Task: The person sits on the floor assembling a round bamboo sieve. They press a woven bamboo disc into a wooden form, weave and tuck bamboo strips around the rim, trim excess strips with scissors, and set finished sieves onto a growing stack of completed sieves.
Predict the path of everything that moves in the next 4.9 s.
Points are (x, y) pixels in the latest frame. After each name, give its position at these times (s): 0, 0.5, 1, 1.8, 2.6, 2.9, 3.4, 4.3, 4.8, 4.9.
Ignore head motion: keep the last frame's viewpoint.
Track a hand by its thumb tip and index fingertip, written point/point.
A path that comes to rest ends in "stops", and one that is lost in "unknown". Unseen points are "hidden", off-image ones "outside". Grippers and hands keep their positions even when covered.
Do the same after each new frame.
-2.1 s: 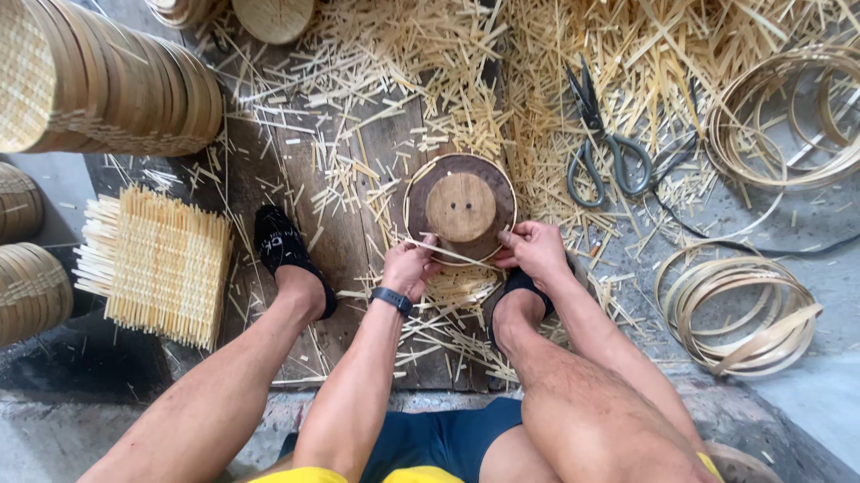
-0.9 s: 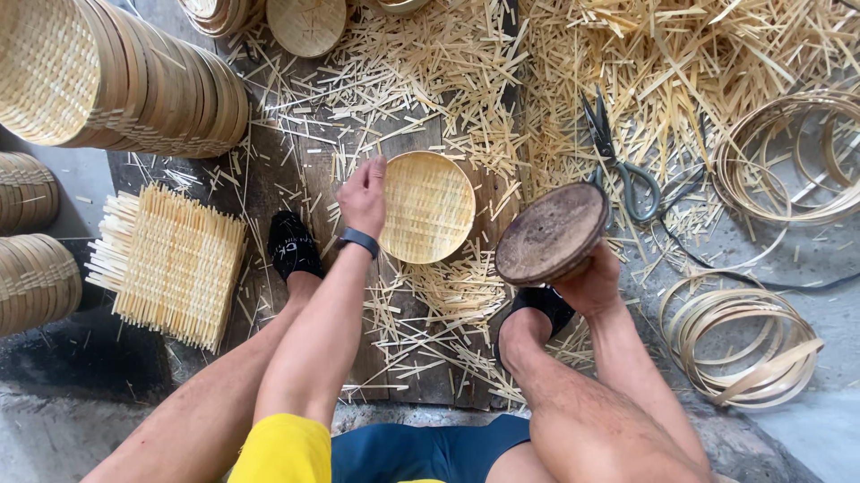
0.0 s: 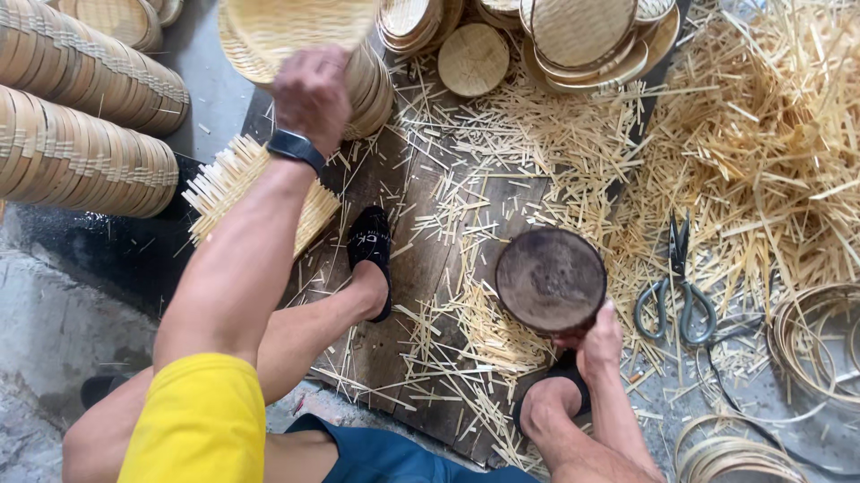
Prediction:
round wooden form: (551, 280) (554, 282) (535, 262) (535, 262) hidden hidden hidden hidden hidden hidden
round bamboo sieve: (301, 20) (270, 18) (267, 53) stops
woven bamboo mat: (249, 195) (249, 195) (259, 206) (428, 214) (521, 275) (508, 274) (539, 277) stops
thin bamboo hoop: hidden hidden hidden hidden hidden hidden (814, 427) (639, 414) (618, 403) (612, 378)
left hand: (336, 50)/(340, 50) (313, 47)/(312, 43) (322, 237)/(296, 211) (441, 245)/(440, 254) (478, 265)/(474, 250) (470, 265)/(455, 240) (533, 259)/(517, 223) (568, 246)/(619, 296) (598, 238)/(566, 298) (567, 214)/(572, 274)
right hand: (598, 304)/(575, 300) (605, 311)/(571, 315) (549, 307)/(530, 322) (624, 312)/(594, 313) (565, 300)/(576, 293) (673, 365)/(700, 366) outside (660, 328)/(663, 315) (597, 301)/(609, 294) (601, 301)/(616, 292)

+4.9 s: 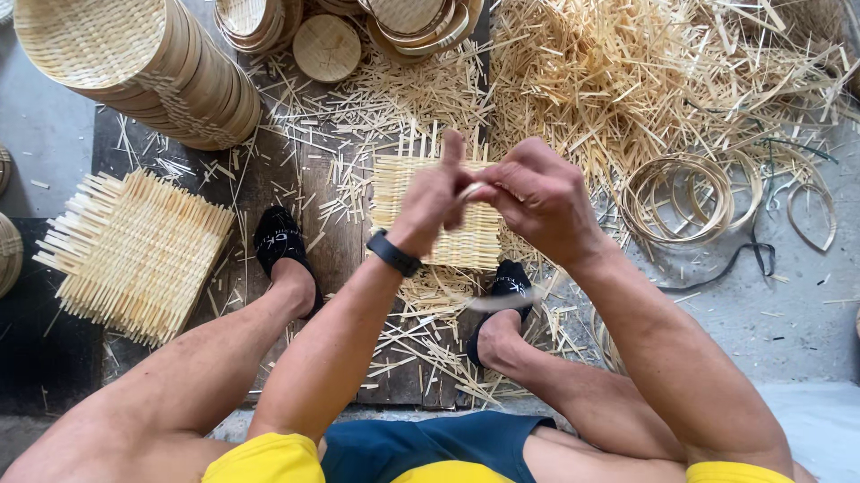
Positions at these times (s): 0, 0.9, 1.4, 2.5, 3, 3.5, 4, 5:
woven bamboo mat: (433, 211) (433, 211) (433, 211) (439, 212) (445, 202) (447, 198) (441, 204) (477, 177)
thin bamboo hoop: (508, 248) (452, 212) (437, 217) (437, 223) (444, 223) (447, 224) (439, 232) hidden
left hand: (436, 134)/(458, 187) (383, 151)/(385, 175) (390, 207)/(385, 202) (389, 213)/(385, 210) (423, 181)/(421, 169) (443, 181)/(444, 178) (435, 177)/(434, 185) (465, 237)/(427, 187)
right hand: (479, 188)/(487, 176) (525, 154)/(512, 182) (483, 210)/(487, 204) (482, 219)/(487, 213) (418, 265)/(424, 201) (426, 255)/(422, 222) (453, 183)/(447, 186) (532, 242)/(554, 224)

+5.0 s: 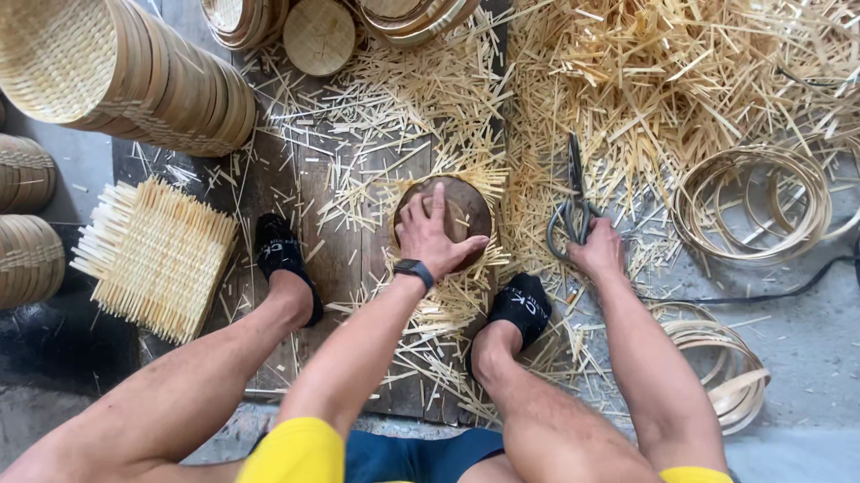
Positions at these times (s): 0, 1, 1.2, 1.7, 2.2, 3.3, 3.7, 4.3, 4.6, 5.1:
round wooden form: (446, 220) (464, 231) (465, 232) (466, 236) (466, 244) (450, 237) stops
woven bamboo mat: (481, 188) (497, 207) (499, 206) hidden hidden hidden hidden hidden hidden hidden
large metal scissors: (575, 208) (533, 264) (548, 260) (553, 240) (535, 228) (536, 233) (534, 230) (527, 219) (533, 224) (524, 215)
left hand: (479, 243)/(438, 186) (499, 242)/(449, 197) (498, 245)/(450, 197) (489, 263)/(469, 200) (463, 280)/(491, 220) (479, 269)/(457, 211) (467, 272)/(470, 213) (479, 275)/(471, 211) (460, 283)/(477, 223) (465, 277)/(475, 219)
right hand: (565, 243)/(594, 221) (524, 282)/(557, 271) (547, 268)/(573, 277) (557, 248)/(583, 240) (556, 242)/(576, 230) (554, 236)/(567, 232) (547, 232)/(564, 230) (532, 233)/(558, 220) (550, 228)/(569, 225) (538, 234)/(561, 214)

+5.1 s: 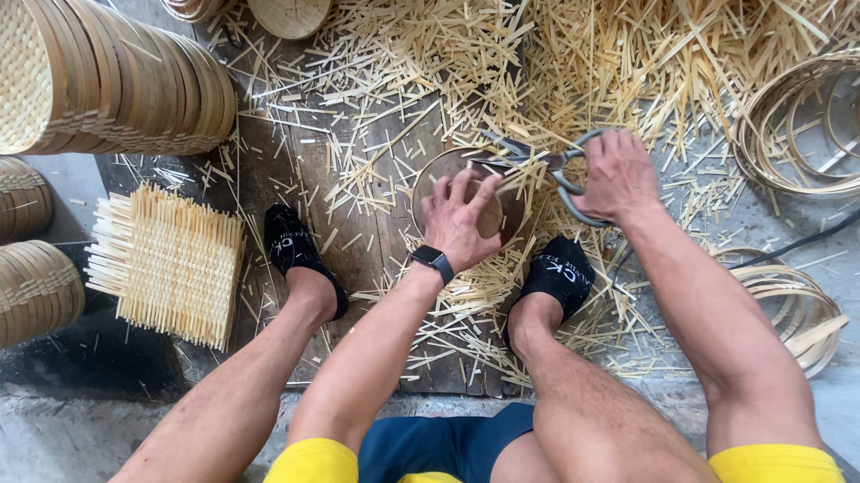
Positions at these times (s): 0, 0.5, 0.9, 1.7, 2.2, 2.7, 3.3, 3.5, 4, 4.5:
round wooden form: (469, 200) (468, 205) (468, 207) (483, 216) (483, 216) (481, 198) (491, 192) (507, 198) (571, 203) (558, 208)
woven bamboo mat: hidden hidden hidden hidden hidden hidden (477, 177) (498, 183) (425, 175) (431, 168)
large metal scissors: (554, 164) (579, 157) (580, 157) (638, 135) stops
left hand: (494, 243)/(499, 177) (469, 255)/(504, 197) (463, 257)/(506, 212) (482, 163)/(469, 157) (438, 200)/(428, 190) (444, 220)/(443, 224) (451, 220)/(447, 199) (486, 212)/(476, 184) (363, 169)/(383, 163) (416, 226)/(436, 204)
right hand: (571, 182)/(597, 155) (590, 172)/(621, 170) (590, 173)/(613, 173) (528, 197)/(533, 197) (529, 221)/(530, 222) (526, 225)/(523, 224) (524, 218)/(522, 208) (503, 220)/(507, 203) (609, 223)/(563, 195) (595, 230)/(564, 210)

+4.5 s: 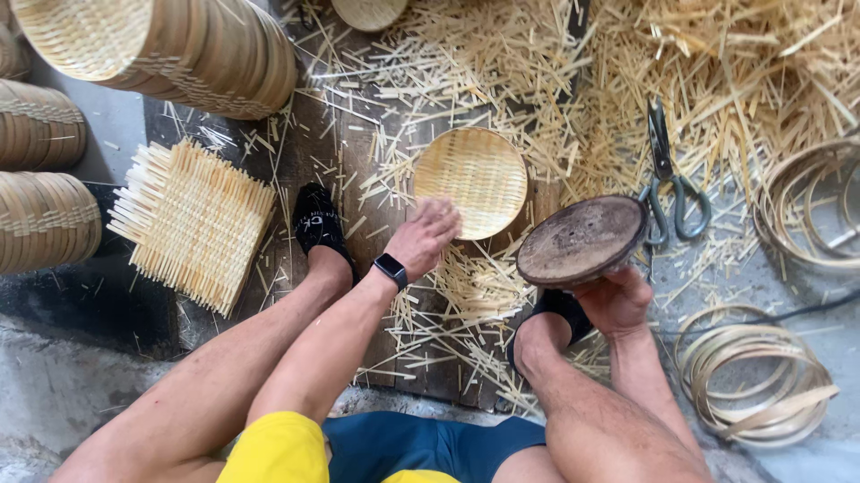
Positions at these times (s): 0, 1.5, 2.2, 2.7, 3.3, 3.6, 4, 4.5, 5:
round wooden form: (582, 241) (508, 193) (508, 192) hidden hidden hidden hidden hidden hidden
woven bamboo mat: (469, 182) (66, 33) stops
woven bamboo mat: (195, 225) (171, 206) (200, 187) (506, 202) (501, 216) stops
thin bamboo hoop: hidden hidden hidden hidden hidden hidden hidden (772, 323) (792, 385)
bundle of bamboo hoops: (755, 378) (755, 378) (755, 378) (755, 378) (755, 378) (755, 378) (780, 397) (749, 299) (749, 299)
left hand: (440, 235)/(463, 218) (267, 189)/(223, 147) (237, 187)/(233, 195) (499, 269)/(512, 239) (430, 214)/(425, 200) (401, 206)/(378, 187) (374, 202)/(354, 185) (360, 194)/(340, 177) (495, 183)/(512, 193)
right hand: (614, 269)/(586, 245) (531, 229)/(512, 249) (580, 224)/(560, 241) (552, 217)/(559, 204) (539, 228)/(553, 217) (733, 354)/(809, 392) (719, 347)/(728, 333) (689, 323)/(702, 329) (699, 378)/(713, 368)

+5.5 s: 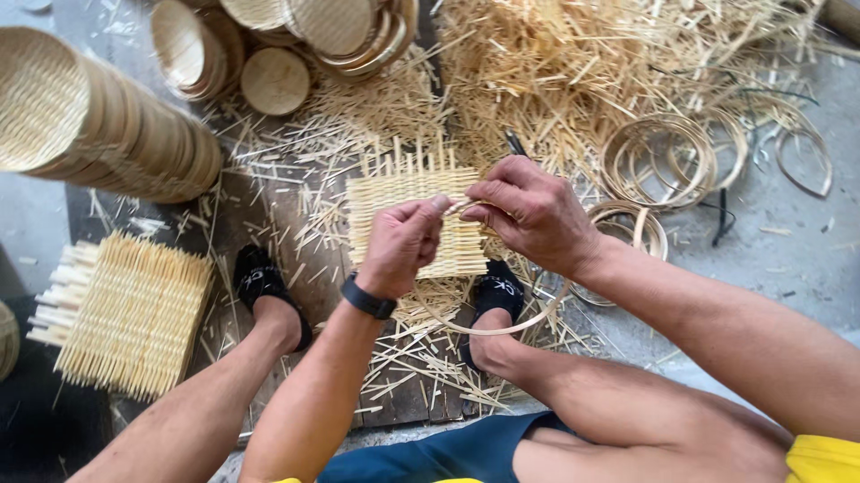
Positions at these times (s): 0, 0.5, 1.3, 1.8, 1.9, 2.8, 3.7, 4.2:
woven bamboo mat: (417, 221) (417, 221) (417, 221) (417, 221) (417, 221) (414, 222) (418, 201) (414, 220)
thin bamboo hoop: (490, 264) (470, 266) (415, 228) (420, 226) (418, 227) (421, 228) (426, 227) (422, 237)
left hand: (439, 199)/(453, 207) (378, 164)/(405, 220) (361, 172)/(360, 193) (369, 224)/(367, 219) (370, 225)/(367, 221) (375, 227)/(370, 224) (414, 187)/(413, 185) (412, 186)/(410, 196)
right hand: (468, 219)/(466, 188) (419, 212)/(411, 203) (463, 165)/(466, 190) (463, 212)/(465, 203) (463, 215)/(466, 205) (464, 219)/(469, 210) (411, 256)/(407, 213) (428, 186)/(425, 190)

